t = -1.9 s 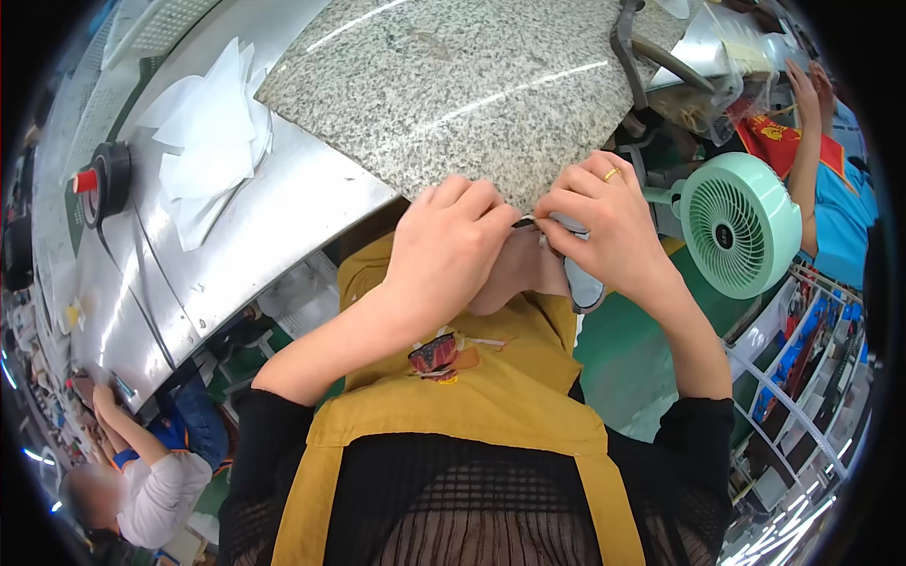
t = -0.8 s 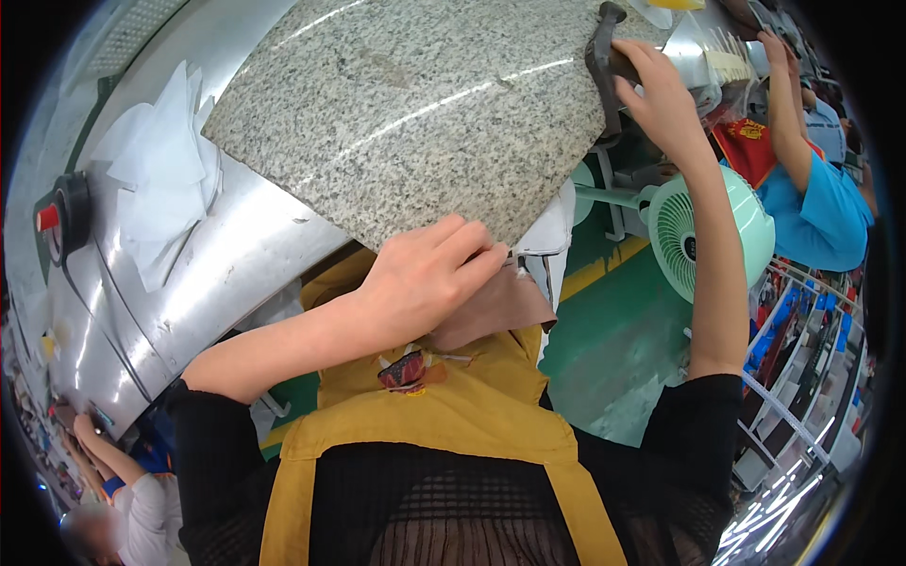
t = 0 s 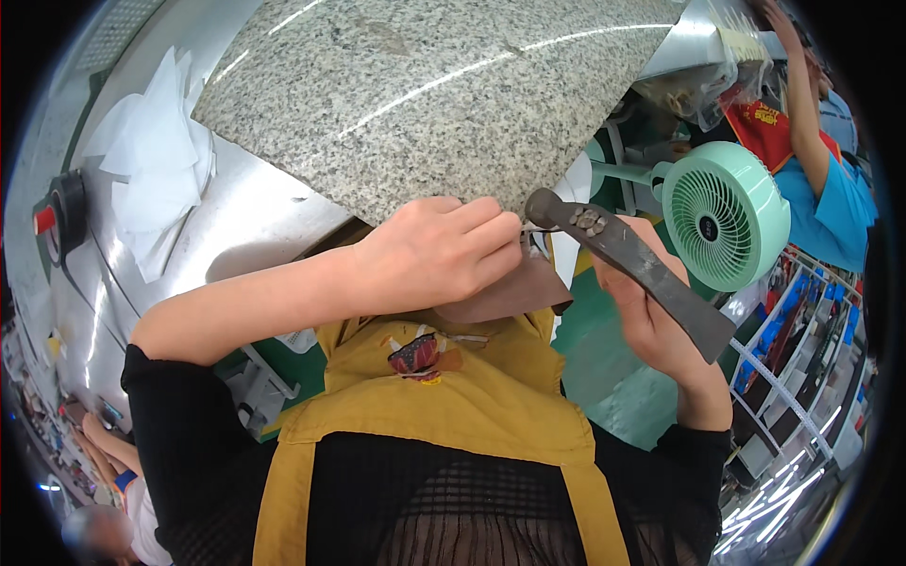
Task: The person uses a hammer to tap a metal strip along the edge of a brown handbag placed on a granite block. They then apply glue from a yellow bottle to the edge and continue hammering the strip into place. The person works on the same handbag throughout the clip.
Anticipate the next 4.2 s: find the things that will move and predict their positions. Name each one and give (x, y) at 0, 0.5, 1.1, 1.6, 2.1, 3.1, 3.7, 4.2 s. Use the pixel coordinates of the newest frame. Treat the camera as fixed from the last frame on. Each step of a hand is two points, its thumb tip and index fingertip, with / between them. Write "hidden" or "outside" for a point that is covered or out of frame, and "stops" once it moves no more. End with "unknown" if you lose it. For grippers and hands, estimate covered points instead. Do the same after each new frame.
brown handbag: (518, 289) (517, 289) (507, 285) (513, 288) (502, 291) (483, 291) (491, 285) (477, 289)
metal hammer: (627, 255) (617, 262) (601, 281) (634, 277) (580, 296) (553, 302) (584, 285) (544, 302)
left hand: (476, 254)/(506, 235) (473, 254)/(502, 238) (471, 245)/(499, 229) (469, 250)/(493, 237) (454, 252)/(480, 240) (444, 255)/(467, 238) (435, 251)/(451, 250) (419, 259)/(441, 249)
right hand: (597, 271)/(590, 228) (595, 290)/(582, 241) (575, 296)/(568, 247) (587, 306)/(580, 252) (569, 308)/(554, 257) (553, 303)/(531, 265) (544, 308)/(529, 257) (539, 297)/(519, 259)

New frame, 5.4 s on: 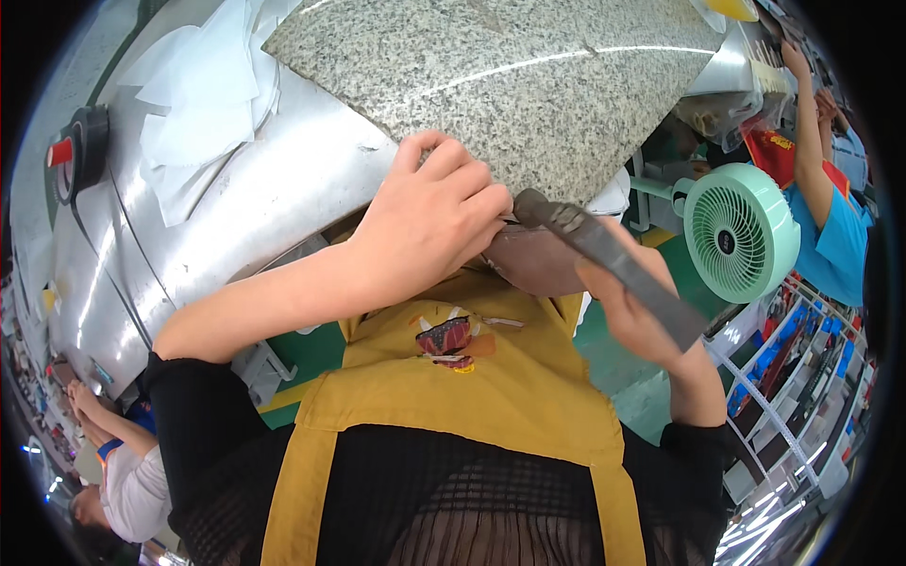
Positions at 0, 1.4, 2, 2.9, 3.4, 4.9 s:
metal hammer: (610, 256) (642, 265) (612, 280) (638, 261) (607, 265) (618, 281)
left hand: (482, 223)/(489, 214) (488, 233)/(513, 225) (478, 232)/(507, 221) (473, 228)/(494, 224) (485, 227)/(497, 215) (494, 236)/(518, 225)
right hand: (585, 275)/(571, 235) (606, 277)/(597, 236) (594, 289)/(582, 241) (588, 278)/(578, 241) (580, 286)/(569, 249) (600, 287)/(592, 251)

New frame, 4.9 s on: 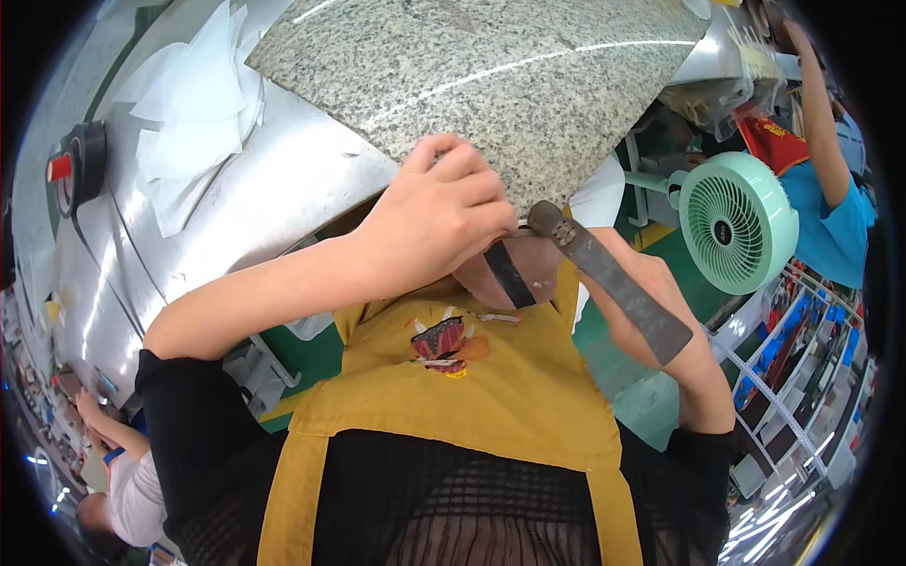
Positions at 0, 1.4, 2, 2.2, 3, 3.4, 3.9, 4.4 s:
brown handbag: (515, 269) (500, 280) (521, 268) (520, 265) (527, 272) (527, 275) (521, 278) (513, 272)
metal hammer: (606, 272) (568, 294) (632, 253) (638, 249) (626, 255) (638, 260) (595, 282) (601, 277)
left hand: (480, 233)/(502, 221) (475, 237)/(492, 224) (521, 224)/(524, 209) (500, 229)/(521, 213) (489, 239)/(515, 221) (490, 239)/(515, 223) (480, 242)/(511, 226) (476, 240)/(497, 226)
right hand: (588, 279)/(578, 243) (555, 297)/(547, 250) (614, 261)/(606, 246) (620, 255)/(610, 248) (606, 266)/(594, 234) (598, 283)/(585, 232) (593, 274)/(580, 242) (585, 281)/(569, 238)

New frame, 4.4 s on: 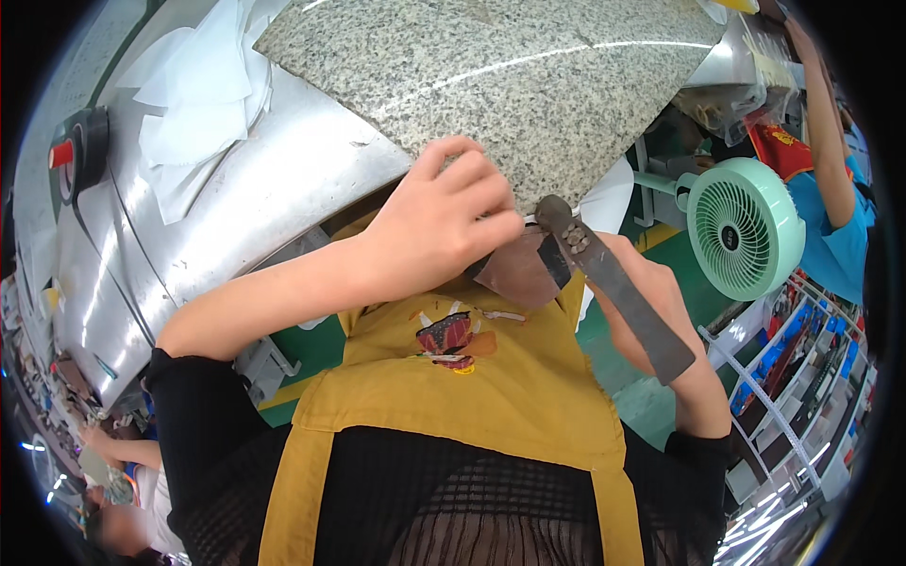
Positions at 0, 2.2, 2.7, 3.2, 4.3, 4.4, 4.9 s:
metal hammer: (610, 277) (602, 286) (607, 280) (625, 282) (639, 268) (639, 267) (655, 269)
left hand: (485, 235)/(507, 221) (490, 239)/(517, 226) (477, 232)/(504, 221) (484, 238)/(506, 227) (528, 220)/(535, 214) (517, 221)/(529, 213) (499, 230)/(527, 220)
right hand: (594, 281)/(580, 236) (604, 284)/(596, 242) (590, 286)/(581, 242) (587, 299)/(582, 248) (620, 269)/(613, 251) (616, 267)/(610, 255) (610, 292)/(603, 239)

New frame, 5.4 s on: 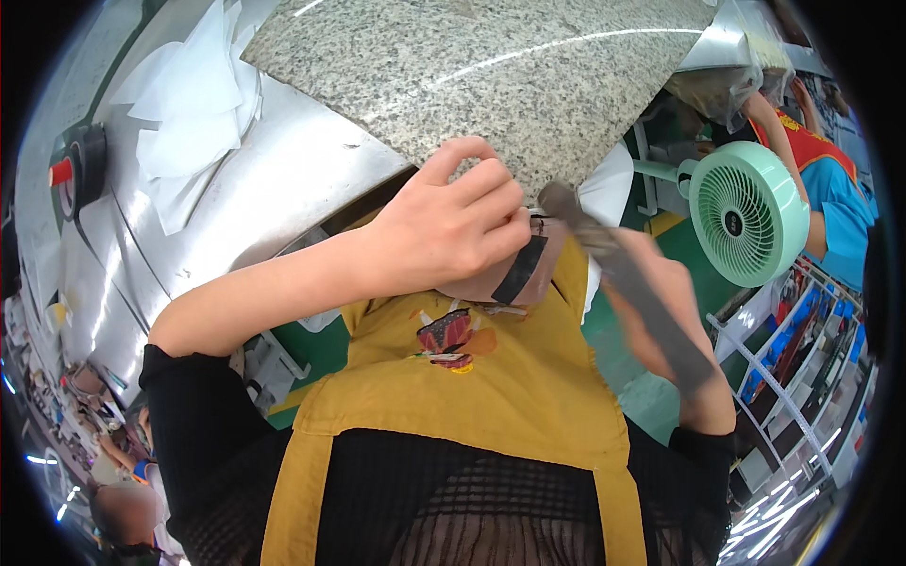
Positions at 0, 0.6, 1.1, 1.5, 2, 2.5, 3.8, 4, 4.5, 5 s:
metal hammer: (624, 272) (621, 263) (585, 279) (588, 280) (625, 244) (641, 248) (611, 268) (595, 273) (593, 275) (657, 243)
left hand: (486, 225)/(512, 217) (478, 230)/(502, 217) (481, 228)/(500, 216) (474, 231)/(496, 220) (487, 216)/(490, 210) (527, 205)/(529, 198) (482, 239)/(514, 219) (487, 232)/(514, 217) (481, 247)/(509, 222) (512, 220)/(525, 213)
right hand: (606, 268)/(593, 236) (597, 274)/(588, 234) (574, 287)/(561, 236) (586, 282)/(571, 237) (592, 265)/(582, 239) (626, 247)/(615, 244) (602, 269)/(590, 231) (589, 279)/(578, 231) (589, 272)/(573, 228) (621, 258)/(613, 245)

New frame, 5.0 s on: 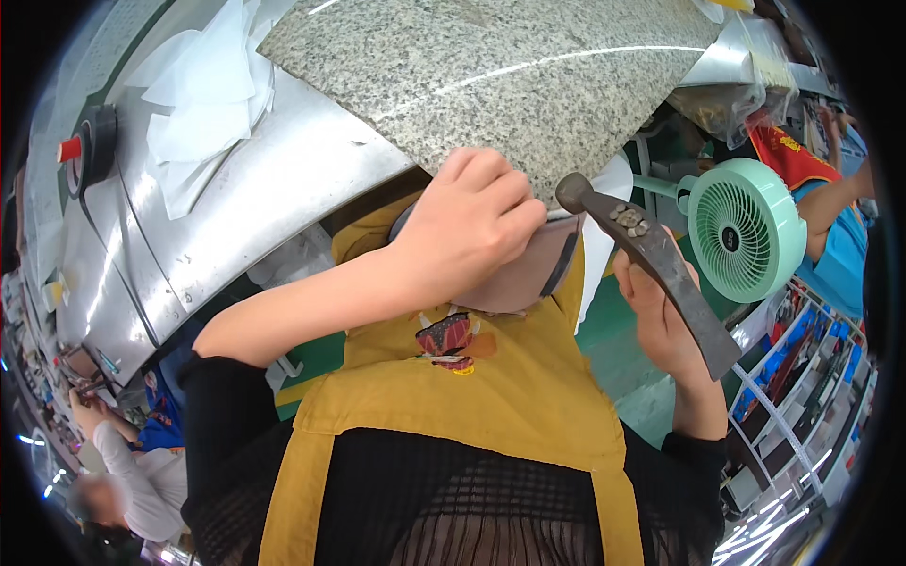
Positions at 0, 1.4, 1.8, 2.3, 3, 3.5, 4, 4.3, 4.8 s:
brown handbag: (518, 272) (510, 280) (520, 275) (512, 282) (525, 280) (519, 278) (516, 285) (496, 274) (499, 266)
metal hammer: (653, 253) (583, 283) (626, 270) (631, 260) (620, 269) (622, 269) (589, 285) (606, 276) (606, 270)
left hand: (512, 225)/(525, 219) (491, 241)/(514, 226) (488, 244)/(510, 231) (500, 243)/(508, 233) (504, 243)/(526, 229) (502, 238)/(517, 229) (500, 249)/(522, 233) (452, 248)/(462, 234) (446, 236)/(461, 227)
right hand: (616, 266)/(609, 254) (584, 286)/(568, 240) (607, 273)/(592, 238) (606, 274)/(596, 247) (610, 280)/(594, 234) (602, 270)/(594, 240) (583, 292)/(578, 249) (591, 284)/(583, 245) (588, 269)/(585, 247)

